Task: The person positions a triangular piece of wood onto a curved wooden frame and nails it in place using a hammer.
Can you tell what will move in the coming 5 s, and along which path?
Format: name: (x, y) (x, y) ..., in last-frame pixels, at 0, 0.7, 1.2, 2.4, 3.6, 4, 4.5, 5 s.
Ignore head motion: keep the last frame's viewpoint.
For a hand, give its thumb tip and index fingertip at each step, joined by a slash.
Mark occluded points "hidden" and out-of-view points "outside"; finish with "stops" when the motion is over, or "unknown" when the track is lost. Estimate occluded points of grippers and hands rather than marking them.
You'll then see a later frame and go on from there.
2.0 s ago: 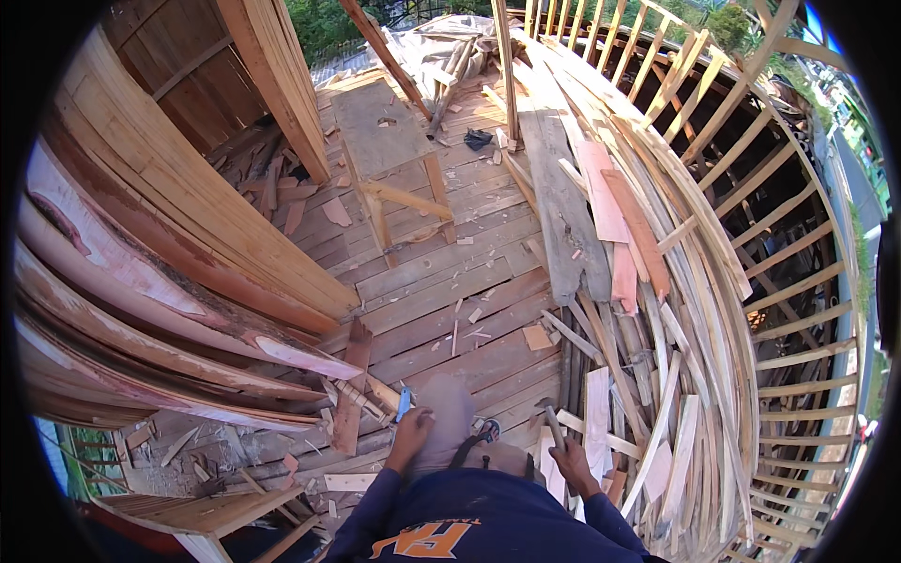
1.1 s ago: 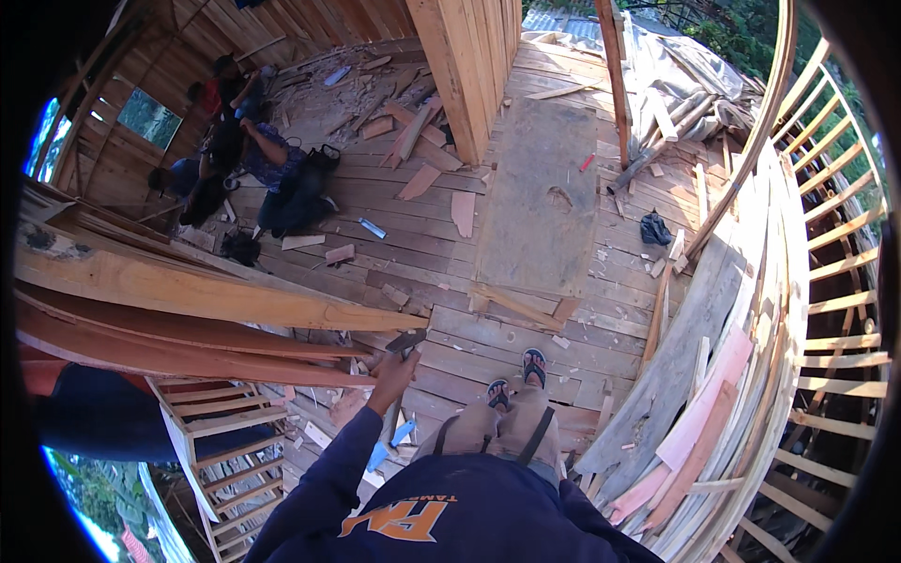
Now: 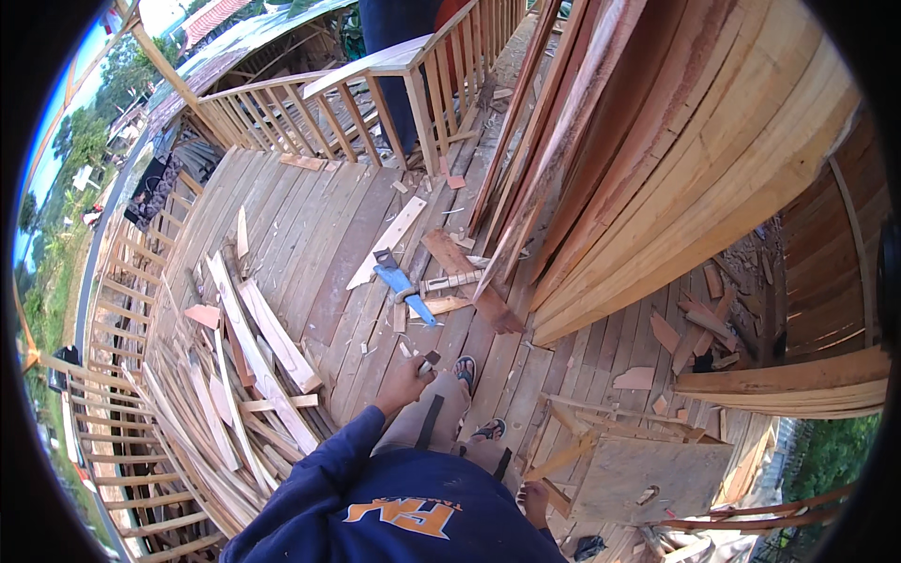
hammer with wooden handle: (427, 366) (341, 278) (291, 255) (404, 90) (408, 88) (421, 96) (425, 94) (415, 97)
left hand: (435, 374)/(428, 373) (335, 245)/(340, 246) (285, 230)/(286, 231) (392, 82)/(392, 84) (395, 81)/(393, 85) (409, 90)/(410, 93) (406, 89)/(411, 94) (401, 88)/(406, 93)
right hand: (526, 488)/(522, 485) (345, 284)/(352, 273) (394, 204)/(398, 203) (422, 70)/(430, 71) (426, 76)/(431, 78) (428, 73)/(434, 78) (427, 73)/(430, 79) (422, 73)/(426, 79)

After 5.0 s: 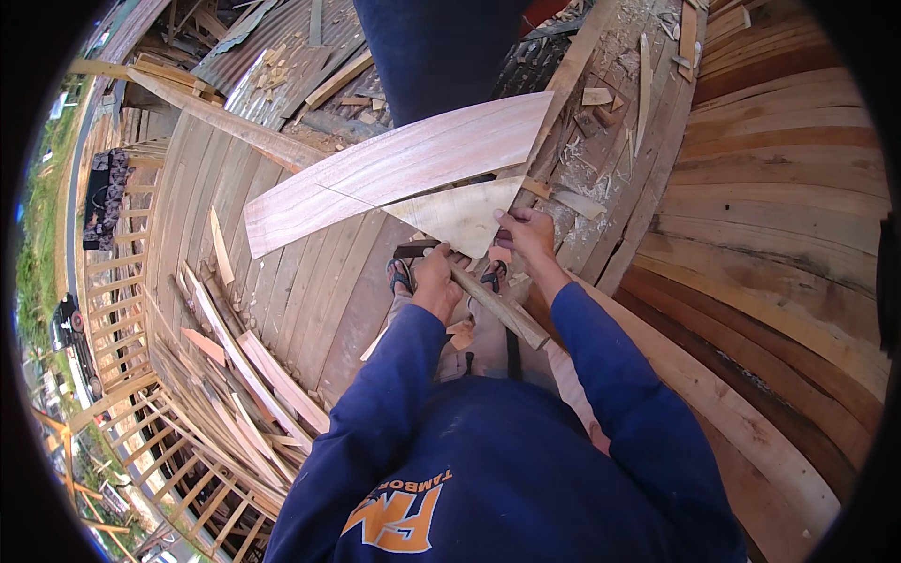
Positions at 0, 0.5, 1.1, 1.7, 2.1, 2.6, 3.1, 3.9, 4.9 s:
hammer with wooden handle: (472, 286) (469, 291) (462, 298) (457, 289) (465, 296) (468, 293) (469, 291) (439, 295) (373, 255)
left hand: (446, 242)/(454, 242) (451, 244)/(451, 247) (447, 246)/(450, 249) (438, 245)/(428, 243) (448, 242)/(442, 242) (451, 240)/(446, 240) (450, 240)/(447, 241) (419, 247)/(415, 250) (405, 202)/(395, 211)
right hand: (496, 212)/(500, 216) (493, 212)/(496, 217) (487, 224)/(491, 224) (493, 224)/(492, 226) (497, 224)/(494, 229) (500, 225)/(498, 227) (497, 222)/(497, 227) (494, 216)/(503, 217) (464, 431)/(458, 433)

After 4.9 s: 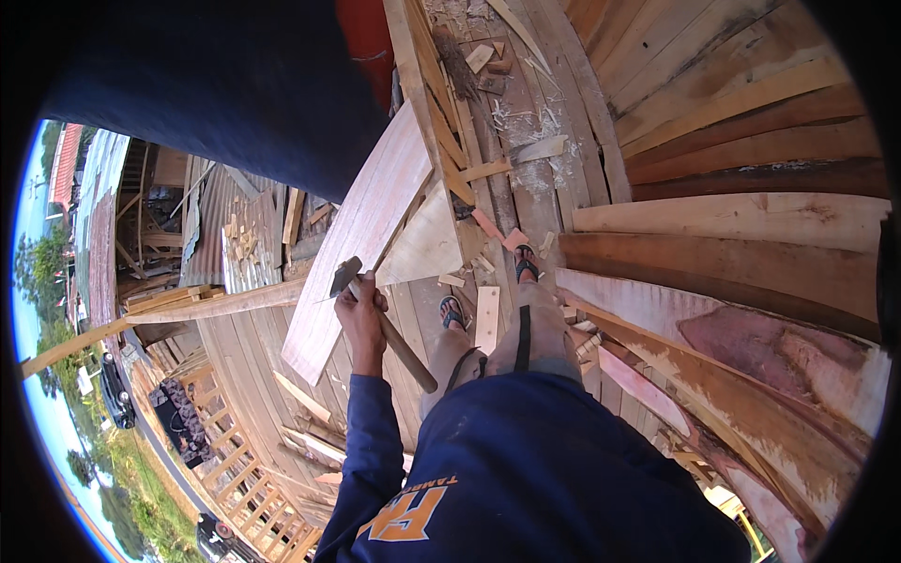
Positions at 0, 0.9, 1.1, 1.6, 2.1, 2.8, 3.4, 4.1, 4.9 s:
hammer with wooden handle: (381, 324) (318, 230) (324, 225) (341, 229) (336, 245) (323, 264) (323, 264) (329, 247) (537, 356)
metal nail: hidden hidden hidden hidden hidden (475, 346) (379, 351) (336, 379) (444, 246)
left hand: (369, 271)/(369, 282) (329, 231)/(326, 218) (337, 226)/(333, 214) (352, 229)/(346, 215) (356, 229)/(347, 216) (448, 335)/(459, 325) (387, 350)/(387, 338) (347, 365)/(351, 366) (451, 249)/(454, 244)
right hand: (575, 407)/(572, 413) (469, 381)/(463, 382) (467, 379)/(461, 380) (482, 407)/(476, 409) (502, 448)/(498, 450) (489, 364)/(484, 359) (390, 337)/(396, 339) (332, 220)/(339, 239) (535, 337)/(534, 335)

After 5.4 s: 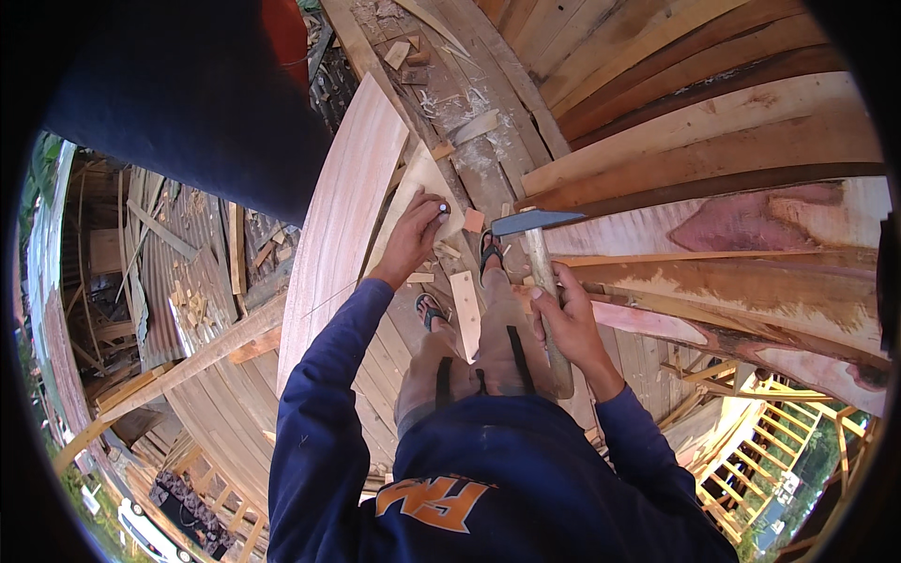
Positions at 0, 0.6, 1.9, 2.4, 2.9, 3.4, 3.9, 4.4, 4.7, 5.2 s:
hammer with wooden handle: (545, 286) (499, 259) (486, 257) (511, 267) (538, 273) (496, 214) (473, 194) stops
triangular piece of pale wood: (418, 204) (417, 199) (419, 199) (420, 200) (423, 207) (421, 213) (424, 210) (421, 223) (417, 224) (425, 214)
left hand: (443, 216)/(445, 211) (450, 222)/(455, 209) (446, 226)/(450, 215) (449, 227)/(455, 216) (420, 217)/(398, 181) (423, 227)/(391, 190) (420, 220)/(386, 185) (377, 184)/(331, 179) (377, 192)/(327, 179) (391, 193)/(332, 172)
right hand: (533, 289)/(533, 271) (496, 277)/(505, 240) (491, 281)/(498, 236) (514, 284)/(521, 244) (529, 281)/(534, 257) (474, 217)/(479, 202) (447, 203)/(457, 188) (448, 200)/(459, 187) (444, 202)/(455, 189) (449, 196)/(461, 186)

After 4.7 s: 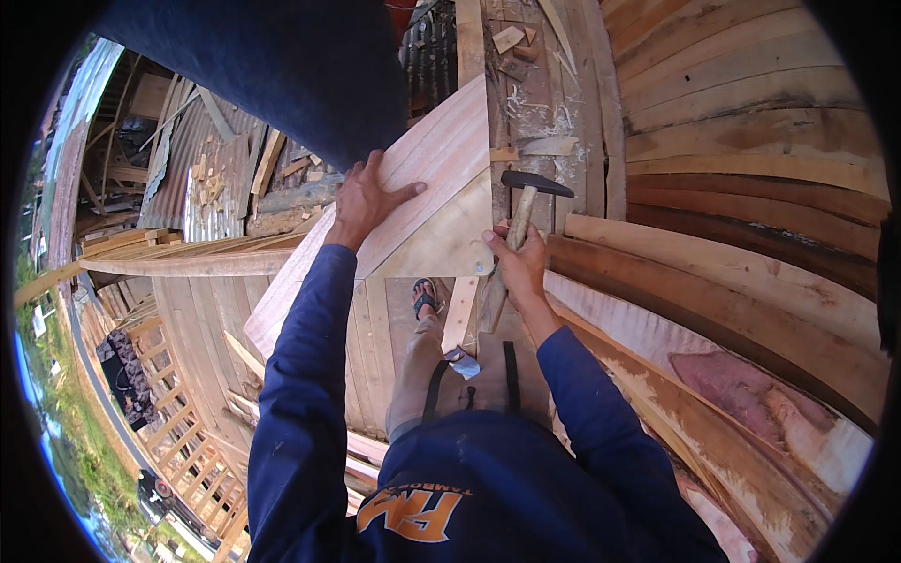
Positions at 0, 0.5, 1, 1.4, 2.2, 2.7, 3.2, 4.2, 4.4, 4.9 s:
hammer with wooden handle: (514, 239) (520, 241) (523, 238) (521, 244) (514, 235) (508, 237) (503, 227) (505, 239) (505, 239) (523, 265)
left hand: (424, 190)/(380, 150) (437, 198)/(389, 144) (440, 195)/(391, 142) (440, 194)/(393, 140) (459, 203)/(433, 153) (445, 201)/(431, 158) (439, 200)/(427, 158) (450, 207)/(423, 142) stops
right hand: (484, 233)/(502, 223) (493, 229)/(508, 221) (496, 227)/(508, 220) (494, 228)/(506, 222) (488, 229)/(502, 222) (485, 229)/(504, 222) (478, 229)/(496, 223) (480, 230)/(498, 225) (482, 230)/(501, 225) (513, 247)/(511, 250)

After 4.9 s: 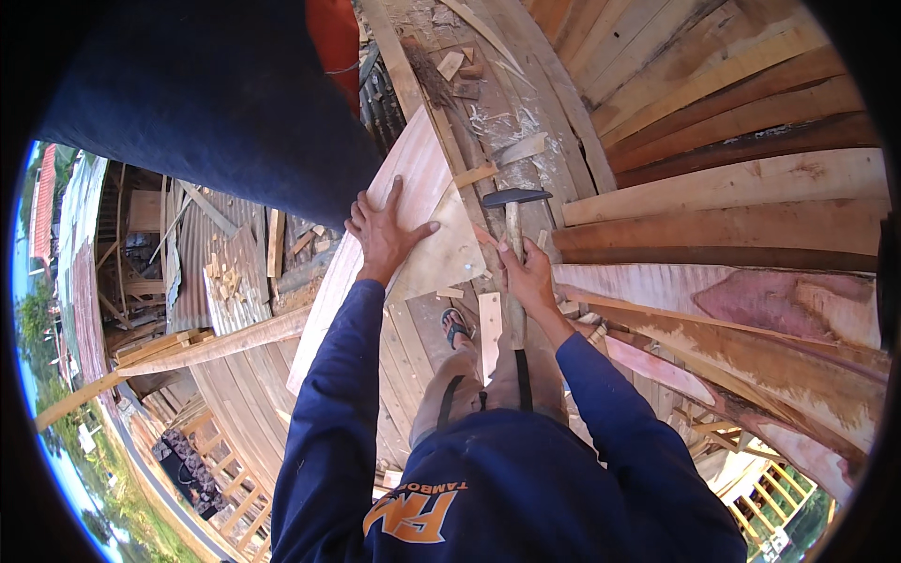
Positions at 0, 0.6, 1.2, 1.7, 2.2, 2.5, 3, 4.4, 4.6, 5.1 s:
hammer with wooden handle: (515, 258) (535, 308) (525, 286) (506, 181) (387, 111) (392, 111) (392, 116) (552, 308) (542, 321) (533, 314)
right hand: (500, 245)/(501, 249) (524, 298)/(518, 303) (512, 279)/(507, 280) (493, 190)/(497, 183) (403, 110)/(408, 99) (409, 111)/(412, 101) (420, 117)/(416, 116) (545, 287)/(541, 290) (536, 309)/(531, 304) (523, 313)/(528, 289)

